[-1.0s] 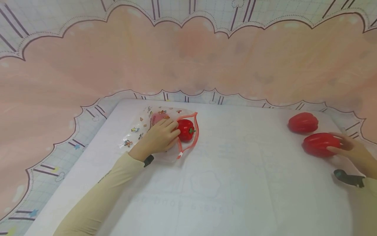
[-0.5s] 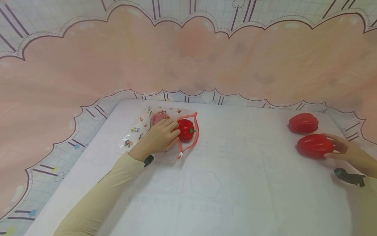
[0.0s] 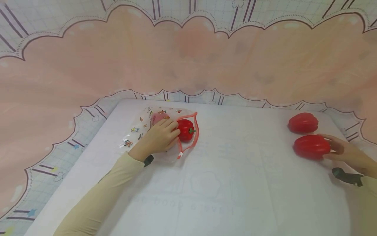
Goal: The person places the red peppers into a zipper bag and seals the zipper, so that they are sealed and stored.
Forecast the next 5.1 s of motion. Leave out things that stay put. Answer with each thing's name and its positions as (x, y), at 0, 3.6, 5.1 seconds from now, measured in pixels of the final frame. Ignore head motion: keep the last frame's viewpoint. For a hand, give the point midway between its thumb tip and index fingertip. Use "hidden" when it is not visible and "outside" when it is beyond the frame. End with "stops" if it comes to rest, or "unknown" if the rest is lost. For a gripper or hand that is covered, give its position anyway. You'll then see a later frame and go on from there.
red bell pepper: (312, 147) (285, 130) (249, 129)
right hand: (313, 144) (288, 127) (252, 127)

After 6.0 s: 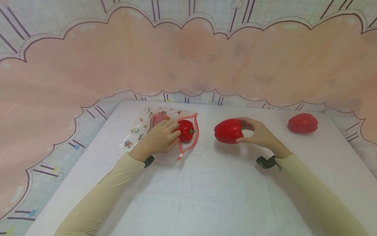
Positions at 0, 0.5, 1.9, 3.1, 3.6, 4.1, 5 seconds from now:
red bell pepper: (229, 131) (220, 131) (200, 129) (193, 137) (190, 134) stops
right hand: (231, 129) (222, 130) (201, 128) (194, 136) (190, 134) (190, 136) (187, 133)

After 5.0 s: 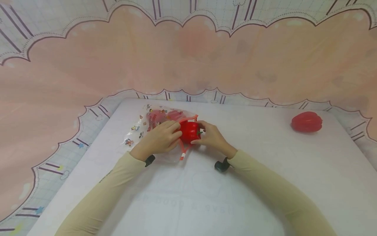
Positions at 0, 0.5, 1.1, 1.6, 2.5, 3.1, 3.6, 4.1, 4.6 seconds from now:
left hand: (176, 138) (176, 137) (176, 138) (176, 137) (176, 138) (176, 138) (175, 135) stops
right hand: (189, 132) (189, 130) (185, 134) (192, 134) (190, 136) (212, 125) (244, 114) (280, 103) (308, 103)

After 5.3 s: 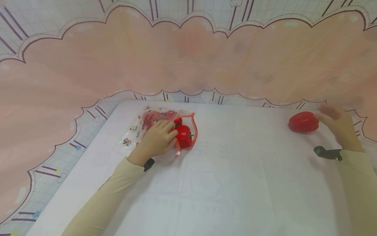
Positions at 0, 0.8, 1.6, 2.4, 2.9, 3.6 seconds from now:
right hand: (313, 109) (313, 116) (311, 119) (310, 120) (309, 121) (308, 123)

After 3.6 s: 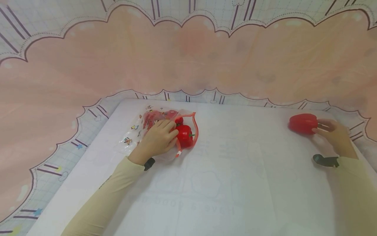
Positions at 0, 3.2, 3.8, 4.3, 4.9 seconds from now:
red bell pepper: (303, 124) (297, 123) (294, 120) (285, 115) (271, 112)
right hand: (310, 123) (300, 122) (297, 119) (288, 115) (274, 112)

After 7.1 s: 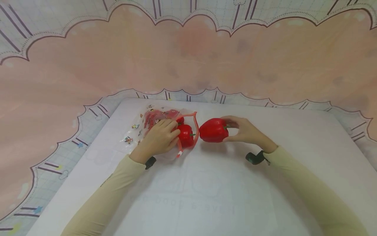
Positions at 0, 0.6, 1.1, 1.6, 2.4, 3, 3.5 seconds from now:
red bell pepper: (213, 130) (208, 128) (206, 125) (204, 128) (201, 134) (195, 135) (192, 132)
right hand: (216, 129) (210, 127) (207, 124) unknown

